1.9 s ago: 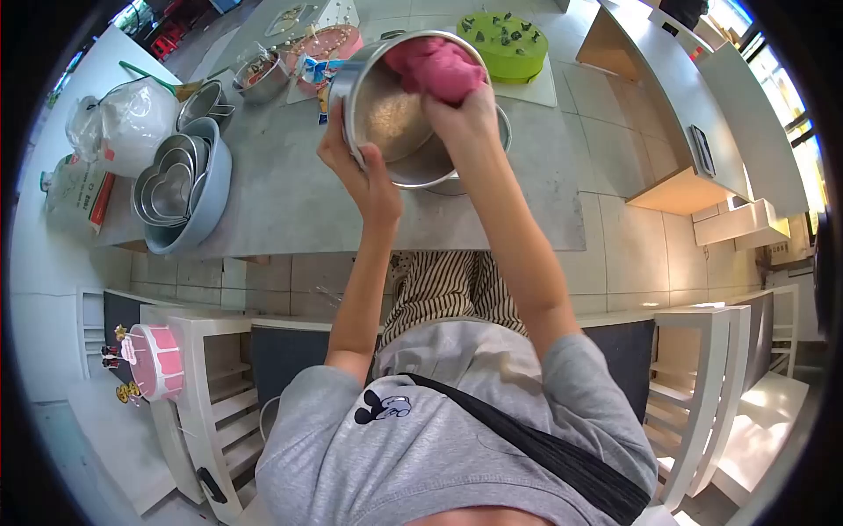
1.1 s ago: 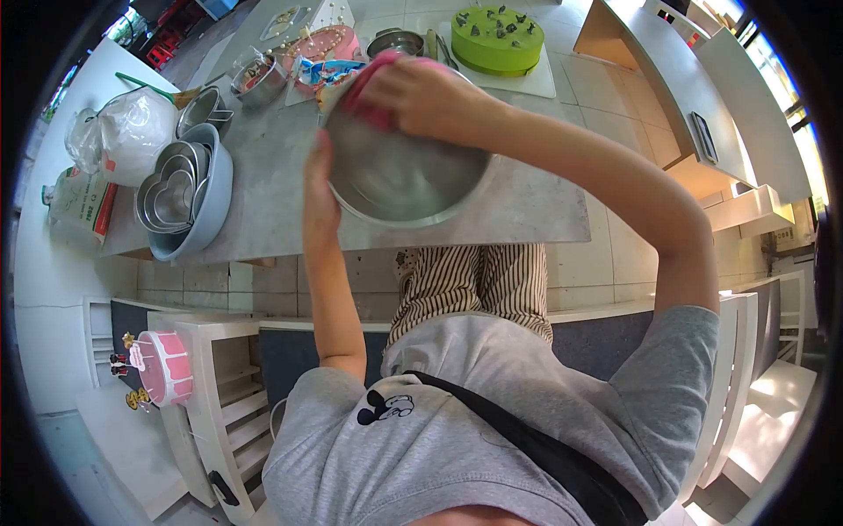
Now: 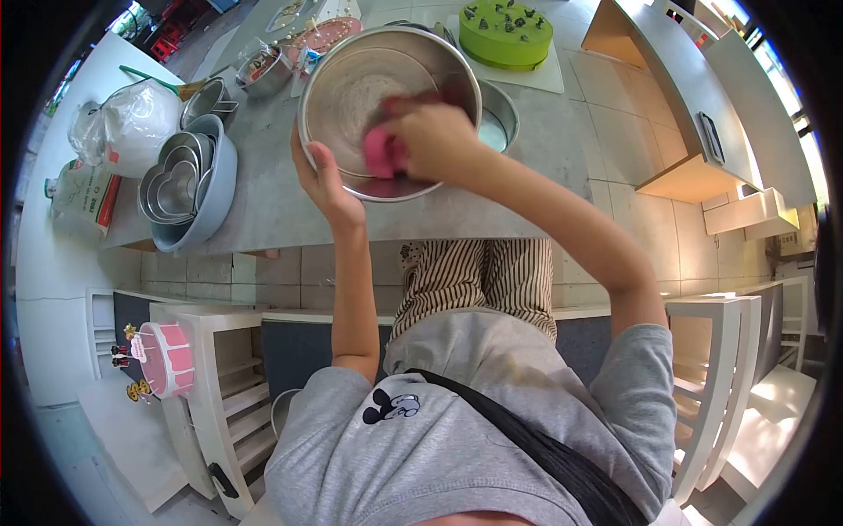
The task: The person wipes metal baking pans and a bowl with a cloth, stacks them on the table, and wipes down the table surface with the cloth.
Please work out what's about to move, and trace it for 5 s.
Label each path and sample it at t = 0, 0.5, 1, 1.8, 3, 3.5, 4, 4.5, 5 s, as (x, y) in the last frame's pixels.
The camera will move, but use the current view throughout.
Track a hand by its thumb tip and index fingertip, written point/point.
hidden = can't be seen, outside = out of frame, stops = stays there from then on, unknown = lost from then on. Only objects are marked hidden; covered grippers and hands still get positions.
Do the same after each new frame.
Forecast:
round metal cake pan: (390, 113) (392, 113) (397, 125) (417, 103) (385, 88) (423, 152) (399, 135) (434, 145) (392, 110)
pink cloth: (386, 149) (397, 103) (434, 83) (410, 65) (310, 91) (331, 59) (472, 85) (418, 67) (474, 115)
left hand: (304, 143)/(312, 107) (332, 140)/(317, 107) (338, 145)/(316, 109) (376, 142)/(337, 100) (300, 150)/(301, 114) (341, 138)/(341, 112) (362, 177)/(322, 125) (405, 124)/(376, 76) (359, 179)/(287, 159)
right hand: (403, 161)/(388, 145) (400, 109)/(391, 92) (429, 128)/(415, 106) (362, 86)/(349, 62) (327, 134)/(303, 109) (393, 109)/(356, 90) (443, 91)/(459, 81) (451, 88)/(447, 67) (457, 99)/(467, 90)

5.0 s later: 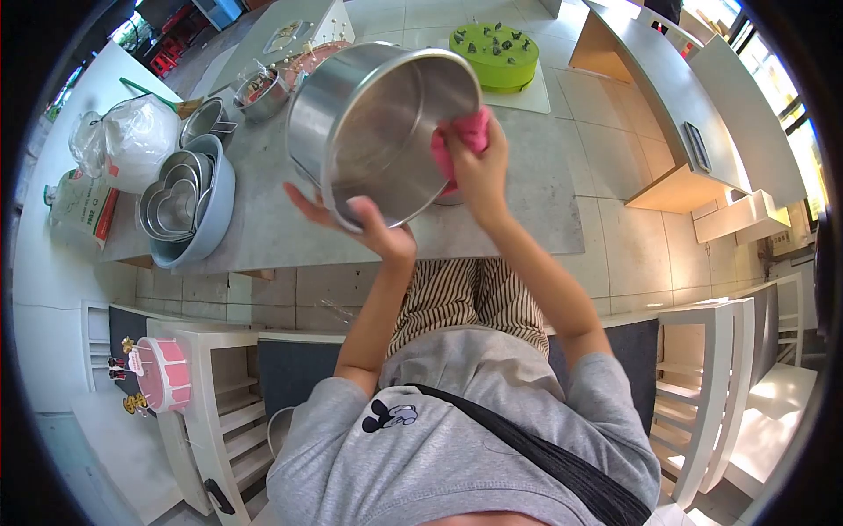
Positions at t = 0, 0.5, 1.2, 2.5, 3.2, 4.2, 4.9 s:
round metal cake pan: (385, 137) (428, 178) (414, 150) (463, 190) (428, 129) (423, 115) (417, 112)
pink cloth: (461, 139) (406, 114) (489, 123) (421, 87) (465, 40) (446, 62) (413, 97)
left hand: (355, 201)/(287, 182) (414, 158)/(363, 100) (375, 150)/(350, 109) (406, 173)/(436, 130) (328, 135)/(319, 116) (420, 133)/(423, 120) (380, 155)/(379, 157)
right hand: (445, 124)/(455, 116) (437, 138)/(423, 122) (471, 123)/(485, 104) (438, 139)/(425, 130) (475, 71)/(465, 54) (435, 36)/(443, 31) (366, 114)/(373, 98)

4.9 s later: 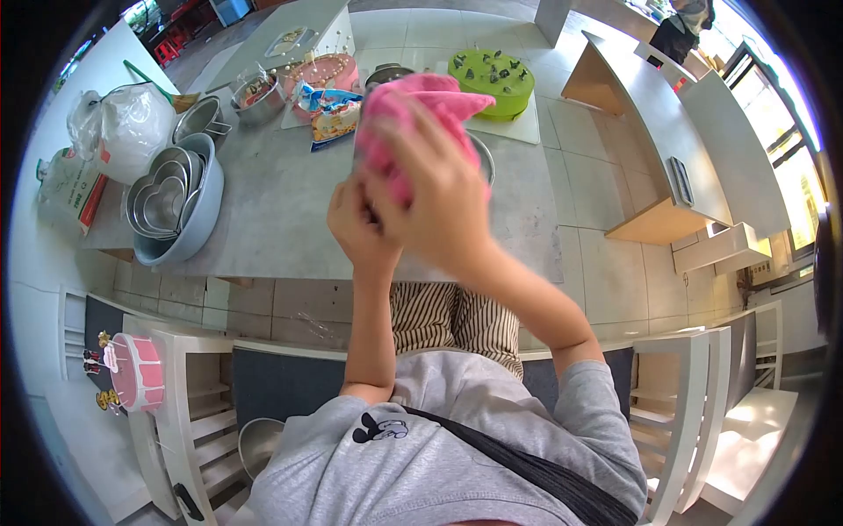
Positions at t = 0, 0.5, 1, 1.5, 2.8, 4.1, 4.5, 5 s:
round metal cake pan: (415, 138) (412, 175) (405, 157) (400, 167) (411, 149) (388, 167) (335, 121) (375, 155)
pink cloth: (415, 125) (454, 103) (504, 152) (379, 95) (404, 150) (437, 85) (393, 136) (356, 164)
left hand: (375, 178)/(373, 179) (319, 175)/(341, 169) (309, 175)/(339, 158) (372, 175)/(384, 174) (370, 174)/(383, 191) (312, 173)/(334, 166) (296, 175)/(290, 155) (277, 181)/(307, 156)
right hand: (368, 137)/(376, 121) (440, 74)/(427, 75) (505, 141)/(494, 122) (361, 119)/(363, 94) (355, 174)/(357, 155) (454, 93)/(433, 82) (378, 197)/(402, 150) (372, 176)/(356, 138)

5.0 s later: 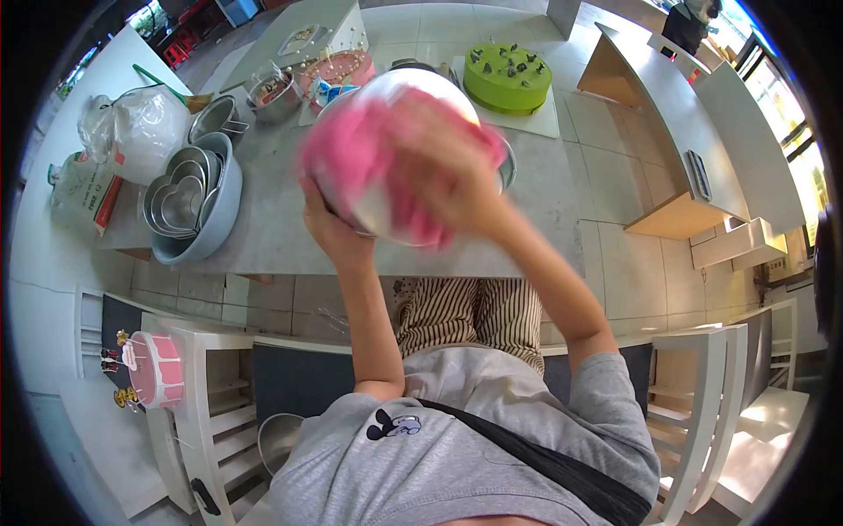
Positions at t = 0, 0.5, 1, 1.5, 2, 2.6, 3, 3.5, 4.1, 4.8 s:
round metal cake pan: (399, 151) (421, 156) (356, 105) (377, 113) (401, 144) (425, 150) (411, 154) (359, 152) (410, 156) (433, 186)
pink cloth: (382, 160) (375, 146) (438, 173) (436, 135) (390, 166) (377, 174) (385, 184) (441, 163) (383, 195) (437, 155)
left hand: (300, 178)/(330, 153) (316, 179)/(336, 166) (323, 192)/(361, 198) (357, 168)/(376, 168) (323, 186)/(344, 141) (382, 194)/(358, 166) (322, 181)/(348, 163) (313, 186)/(335, 165) (384, 162)/(393, 175) (401, 196)/(402, 211)
right hand: (398, 173)/(381, 134) (363, 212)/(357, 191) (456, 132)/(427, 136) (417, 145)/(440, 81) (380, 254)/(347, 206) (362, 233)/(316, 174) (371, 232)/(353, 150) (419, 160)/(417, 146) (382, 249)/(398, 162) (379, 109)/(403, 100)

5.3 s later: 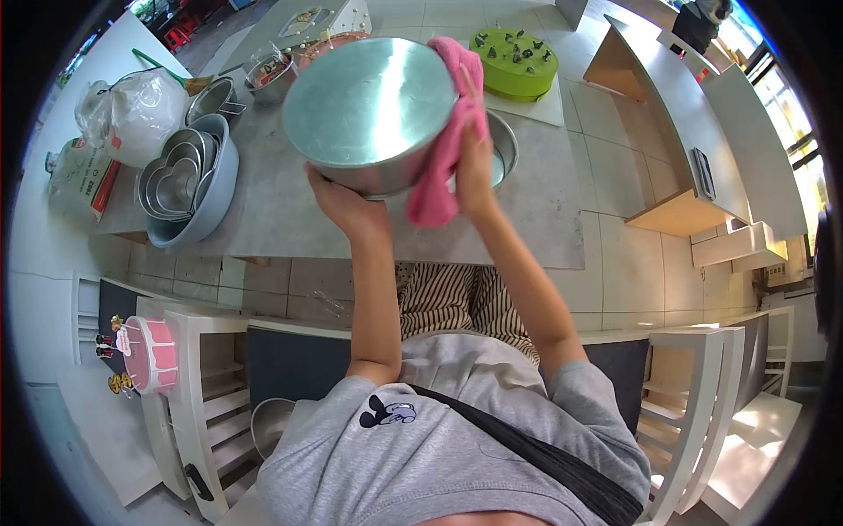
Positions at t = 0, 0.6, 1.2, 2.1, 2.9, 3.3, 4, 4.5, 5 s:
round metal cake pan: (371, 116) (379, 129) (427, 169) (437, 158) (467, 265) (410, 192) (416, 145) (401, 154) (409, 143)
pink cloth: (450, 131) (407, 124) (378, 136) (553, 160) (562, 236) (528, 211) (377, 166) (434, 161) (413, 125)
left hand: (305, 161)/(326, 131) (316, 142)/(353, 136) (419, 168)/(399, 183) (331, 154)/(367, 163) (306, 207)/(363, 254) (323, 176)/(372, 166) (340, 171)/(350, 142) (372, 201)/(341, 148) (359, 157)/(334, 118)
right hand: (467, 111)/(453, 85) (345, 107)/(335, 40) (366, 144)/(381, 131) (514, 98)/(498, 108) (555, 222)/(551, 218) (524, 142)/(493, 167) (431, 184)/(428, 149) (446, 149)/(438, 137) (438, 142)/(424, 107)

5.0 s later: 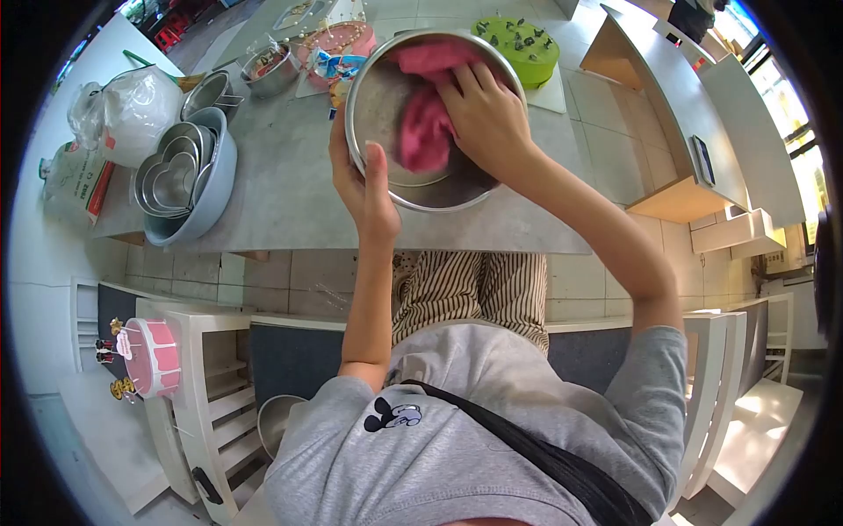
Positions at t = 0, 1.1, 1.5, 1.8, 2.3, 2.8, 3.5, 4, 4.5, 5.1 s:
round metal cake pan: (435, 121) (518, 138) (466, 78) (478, 102) (475, 133) (469, 134) (340, 127) (282, 112) (275, 116) (275, 116)
pink cloth: (428, 108) (478, 183) (611, 180) (562, 205) (565, 206) (553, 200) (546, 195) (546, 195) (546, 195) (544, 217)
wider round metal cake pan: (467, 160) (467, 160) (467, 160) (467, 160) (467, 160) (467, 160) (337, 152) (287, 130) stops
steel mixing bowl: (279, 423) (279, 423) (279, 423) (279, 423) (279, 423) (279, 423) (279, 423) (279, 423) (279, 423) (300, 425)
left hand: (376, 138)/(346, 100) (451, 133)/(420, 88) (383, 83)/(383, 75) (405, 106)/(409, 116) (417, 134)/(413, 137) (375, 141)/(365, 129) (362, 357)/(355, 333) (361, 358)/(354, 333) (347, 356)/(338, 336) (315, 454)/(317, 445)
right hand: (450, 125)/(435, 91) (507, 195)/(502, 193) (619, 171)/(605, 169) (562, 198)/(566, 194) (568, 198)/(569, 193) (561, 187)/(573, 169) (389, 127)/(390, 129) (314, 110)/(318, 119) (338, 142)/(338, 134) (518, 202)/(544, 169)

